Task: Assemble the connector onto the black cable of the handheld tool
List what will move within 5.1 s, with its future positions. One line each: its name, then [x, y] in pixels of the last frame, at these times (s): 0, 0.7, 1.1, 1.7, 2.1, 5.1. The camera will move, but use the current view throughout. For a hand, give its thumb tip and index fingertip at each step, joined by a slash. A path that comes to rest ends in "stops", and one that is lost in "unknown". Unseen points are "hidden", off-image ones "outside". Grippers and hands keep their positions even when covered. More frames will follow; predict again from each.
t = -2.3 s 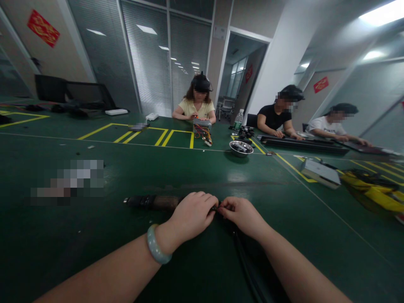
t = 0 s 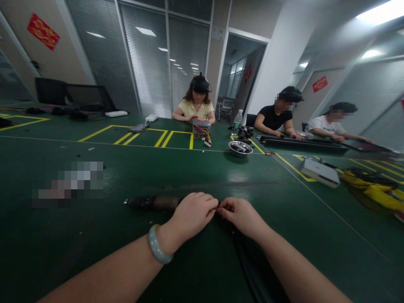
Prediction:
left hand: [214, 210]/[213, 212] [215, 210]/[214, 211] [214, 210]/[214, 211] [215, 210]/[216, 211] [214, 210]/[217, 209] [200, 201]/[203, 196]
right hand: [220, 209]/[219, 212] [229, 191]/[225, 195] [221, 206]/[224, 204] [221, 210]/[221, 212] [220, 208]/[223, 212] unknown

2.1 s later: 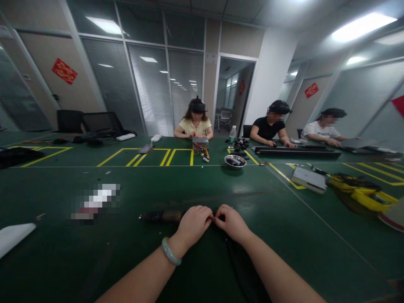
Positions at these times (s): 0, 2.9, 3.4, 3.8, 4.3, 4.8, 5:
black handheld electric tool with cable: [175, 216] hidden [319, 206] [316, 207] [311, 208] [227, 219] [192, 233]
left hand: [210, 220]/[212, 219] [198, 214]/[201, 209] [200, 213]/[202, 209] [199, 211]/[202, 209] [199, 211]/[202, 209] [196, 206]/[201, 199] [199, 211]/[206, 208]

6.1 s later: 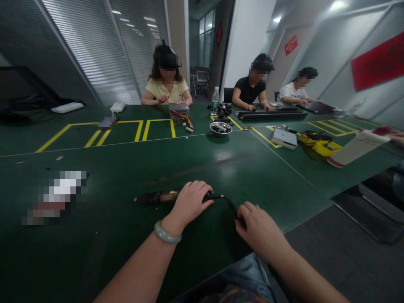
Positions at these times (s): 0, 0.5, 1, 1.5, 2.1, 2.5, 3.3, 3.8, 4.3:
black handheld electric tool with cable: [172, 197] [169, 196] [166, 199] [164, 205] [170, 190] [169, 190] [166, 198] [169, 196] [171, 195]
left hand: [214, 201]/[212, 192] [211, 192]/[209, 187] [211, 198]/[203, 194] [208, 202]/[202, 193] [204, 186]/[205, 186] [206, 186]/[206, 176] [206, 192]/[205, 187] [206, 190]/[208, 182] [208, 188]/[208, 185]
right hand: [241, 219]/[240, 220] [240, 222]/[242, 223] [229, 211]/[230, 213] [214, 188]/[214, 186] [215, 185]/[216, 185] [216, 185]/[217, 185] [217, 188]/[217, 187] [216, 189]/[214, 189] [214, 182]/[216, 185]

